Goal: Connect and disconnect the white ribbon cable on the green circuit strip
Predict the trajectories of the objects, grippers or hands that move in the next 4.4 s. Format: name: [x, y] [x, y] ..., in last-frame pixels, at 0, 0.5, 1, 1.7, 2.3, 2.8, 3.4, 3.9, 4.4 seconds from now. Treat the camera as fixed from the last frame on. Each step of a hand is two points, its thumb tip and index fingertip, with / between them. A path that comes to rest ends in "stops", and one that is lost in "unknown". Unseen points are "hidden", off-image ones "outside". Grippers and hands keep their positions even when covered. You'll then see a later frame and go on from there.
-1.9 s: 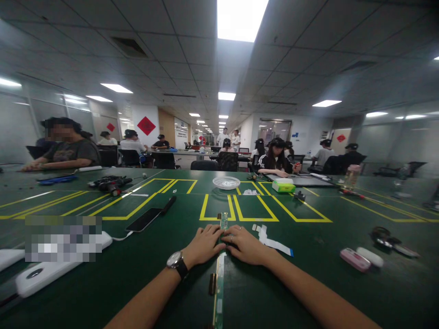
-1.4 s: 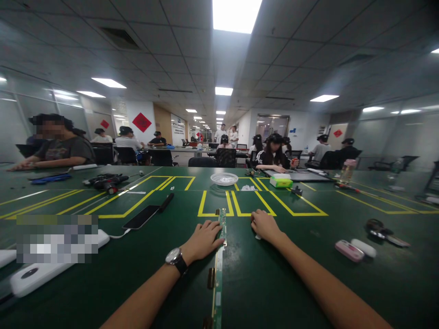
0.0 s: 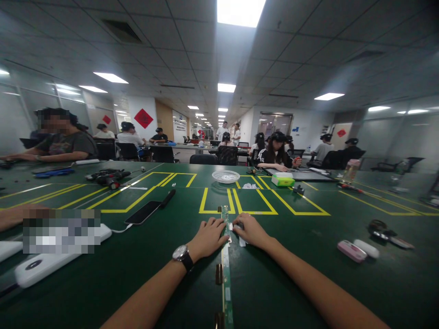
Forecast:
long green circuit strip: [226, 262] [225, 264] [226, 259] [227, 246] [270, 207] [271, 207] [270, 207] [270, 207] [248, 216]
white ribbon cable: [242, 241] [244, 241] [243, 240] [250, 233] [286, 228] [287, 227] [285, 228] [286, 229] [291, 217]
left hand: [230, 236]/[229, 225] [230, 236]/[231, 225] [230, 236]/[231, 225] [219, 219]/[219, 214] [224, 224]/[225, 218] [231, 233]/[232, 227] [232, 236]/[233, 228] [232, 237]/[234, 229] [231, 231]/[233, 224]
right hand: [234, 228]/[233, 226] [234, 229]/[231, 228] [232, 228]/[230, 228] [245, 220]/[237, 220] [283, 209]/[283, 209] [286, 212]/[281, 211] [285, 213]/[282, 210] [284, 213]/[280, 210] [264, 213]/[261, 210]

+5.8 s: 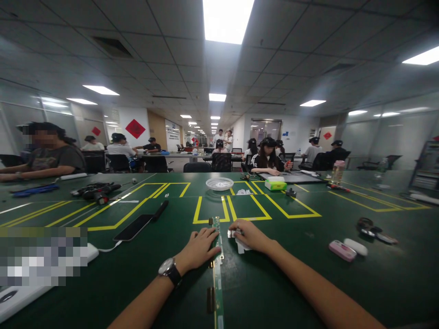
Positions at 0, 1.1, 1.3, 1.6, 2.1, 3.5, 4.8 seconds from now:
long green circuit strip: [217, 269] [218, 270] [217, 271] [218, 271] [219, 272] [217, 269] [250, 213]
white ribbon cable: [241, 247] [236, 252] [236, 252] [236, 253] [235, 253] [237, 253] [276, 234]
left hand: [221, 247]/[221, 233] [222, 246]/[223, 233] [222, 246]/[224, 233] [223, 245]/[223, 232] [222, 245]/[222, 232] [223, 245]/[224, 233] [217, 231]/[216, 219]
right hand: [235, 233]/[230, 232] [227, 241]/[224, 242] [227, 241]/[224, 243] [227, 240]/[225, 239] [228, 241]/[226, 240] [227, 242]/[225, 243] [271, 219]/[265, 212]

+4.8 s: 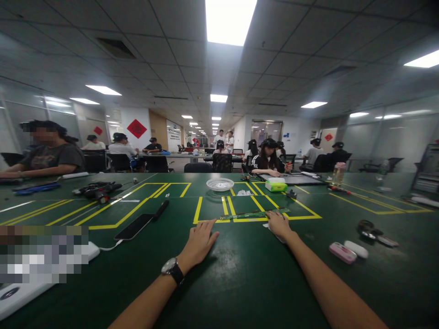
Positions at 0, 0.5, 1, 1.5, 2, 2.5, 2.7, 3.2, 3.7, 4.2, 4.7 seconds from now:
long green circuit strip: [251, 215] [241, 225] [214, 269] [214, 272] [216, 272] [215, 275] [214, 273] [214, 271] [216, 267] [254, 217] [250, 218]
white ribbon cable: [277, 236] [276, 233] [276, 229] [247, 237] [230, 254] [233, 253] [233, 253] [232, 252] [234, 248] [268, 225] [277, 234]
left hand: [218, 232]/[217, 220] [219, 232]/[219, 222] [218, 246]/[219, 229] [217, 244]/[217, 236] [219, 246]/[218, 234] [219, 247]/[221, 234] [219, 247]/[221, 234] [220, 247]/[221, 235] [215, 229]/[213, 216] [216, 236]/[216, 221] [217, 235]/[218, 222]
right hand: [271, 221]/[265, 214] [260, 220]/[256, 221] [234, 237]/[226, 235] [246, 227]/[244, 228] [225, 243]/[222, 243] [225, 242]/[222, 245] [225, 241]/[221, 245] [224, 241]/[221, 244] [230, 238]/[220, 239] [271, 217]/[269, 218] [269, 218]/[264, 217]

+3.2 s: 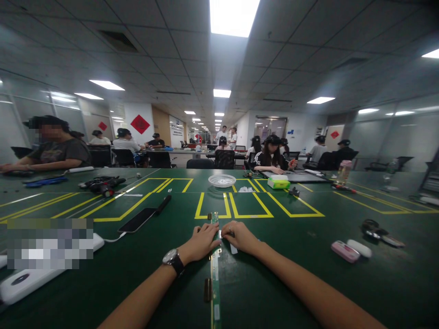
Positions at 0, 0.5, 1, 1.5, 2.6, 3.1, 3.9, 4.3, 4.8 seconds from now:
long green circuit strip: [215, 265] [217, 261] [255, 213] [251, 214] hidden [217, 268] stops
white ribbon cable: [233, 248] [235, 243] [270, 222] [279, 230] [257, 226] [232, 251] stops
left hand: [221, 242]/[222, 230] [216, 225]/[214, 212] [217, 231]/[217, 216] [218, 230]/[219, 218] unknown
right hand: [225, 236]/[222, 240] [231, 233]/[221, 234] [273, 214]/[271, 215] [270, 215]/[265, 213] [250, 220]/[250, 219] [226, 238]/[223, 240] stops

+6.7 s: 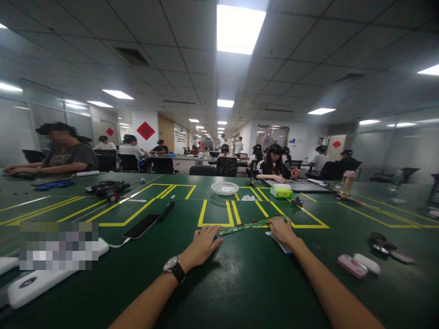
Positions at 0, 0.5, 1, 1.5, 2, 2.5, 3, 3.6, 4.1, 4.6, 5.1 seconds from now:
long green circuit strip: [250, 225] [219, 271] [220, 274] [221, 276] [221, 278] [222, 278] [220, 279] [223, 279] [223, 279] [222, 272] [241, 233]
white ribbon cable: [280, 243] [280, 243] [266, 235] [242, 256] [239, 259] [238, 260] [239, 259] [240, 259] [242, 259] [245, 261] [266, 238]
left hand: [222, 238]/[223, 227] [224, 252]/[227, 236] [224, 251]/[225, 239] [222, 249]/[224, 236] [224, 252]/[223, 236] [224, 252]/[224, 236] [225, 251]/[225, 237] [226, 251]/[225, 239] [226, 251]/[226, 238] [222, 241]/[222, 225] [221, 238]/[221, 225]

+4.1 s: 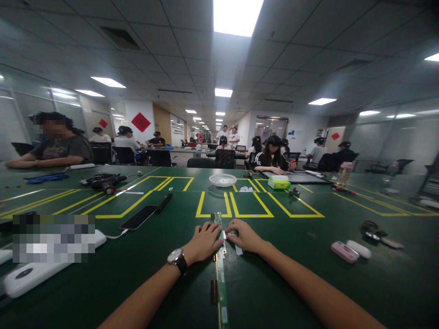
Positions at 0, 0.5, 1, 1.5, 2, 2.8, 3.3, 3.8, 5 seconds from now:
long green circuit strip: [221, 266] [220, 260] [239, 223] [239, 221] [219, 257] [217, 266] stops
white ribbon cable: [239, 249] [242, 251] [264, 227] [268, 229] [268, 229] [249, 238] [238, 252] stops
left hand: [224, 240]/[224, 228] [220, 230]/[220, 215] [219, 228]/[219, 216] [220, 230]/[220, 218] [222, 236]/[224, 223] [223, 241]/[223, 227] [223, 245]/[223, 226] stops
right hand: [228, 237]/[225, 235] [233, 236]/[221, 236] [263, 218]/[259, 217] [261, 219]/[254, 213] [241, 235]/[228, 232] [243, 226]/[239, 227] [229, 239]/[226, 237] stops

